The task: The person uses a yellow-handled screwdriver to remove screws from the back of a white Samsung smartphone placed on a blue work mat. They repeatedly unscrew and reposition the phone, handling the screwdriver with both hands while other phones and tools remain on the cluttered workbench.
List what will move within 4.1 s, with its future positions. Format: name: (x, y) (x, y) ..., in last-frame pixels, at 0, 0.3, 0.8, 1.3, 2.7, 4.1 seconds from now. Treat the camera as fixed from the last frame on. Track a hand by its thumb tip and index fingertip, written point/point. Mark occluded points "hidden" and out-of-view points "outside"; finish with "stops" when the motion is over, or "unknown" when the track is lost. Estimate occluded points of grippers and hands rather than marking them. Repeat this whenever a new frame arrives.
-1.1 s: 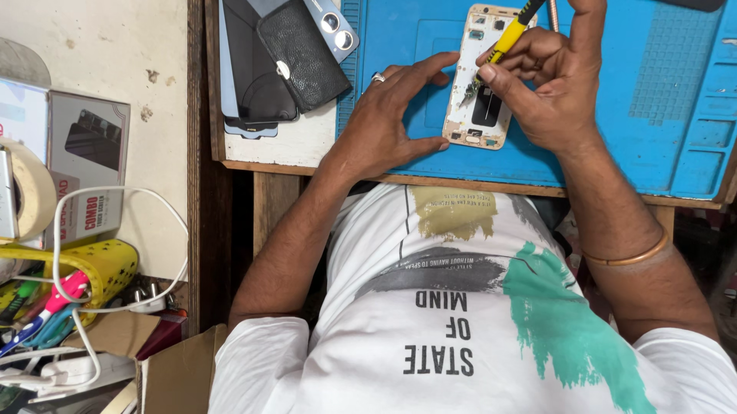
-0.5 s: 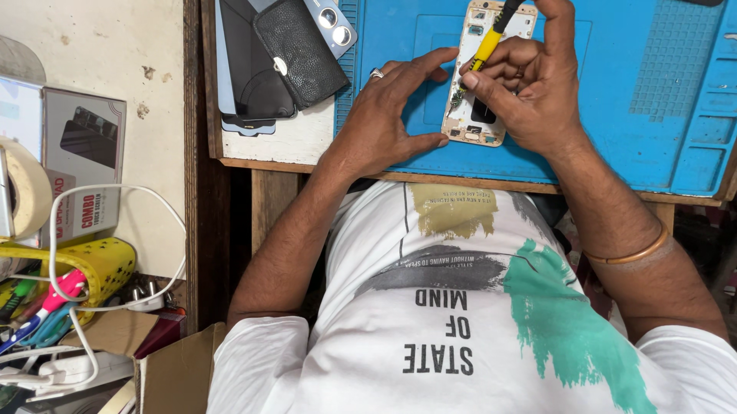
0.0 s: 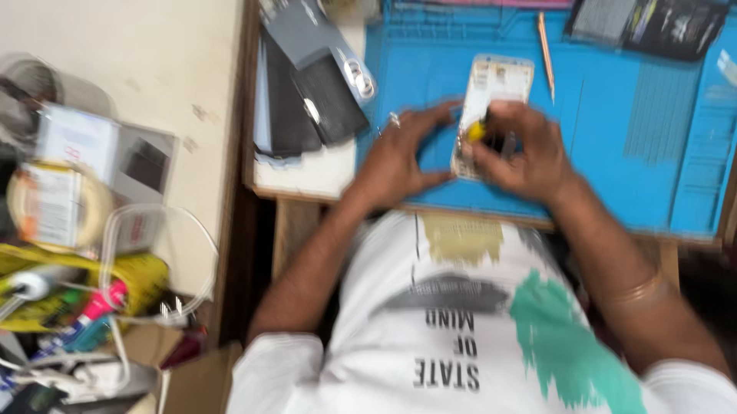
right hand: (469, 150)/(494, 104) (457, 151)/(486, 103) (468, 150)/(485, 91) (457, 149)/(484, 90) (458, 156)/(476, 108) (461, 151)/(479, 102)

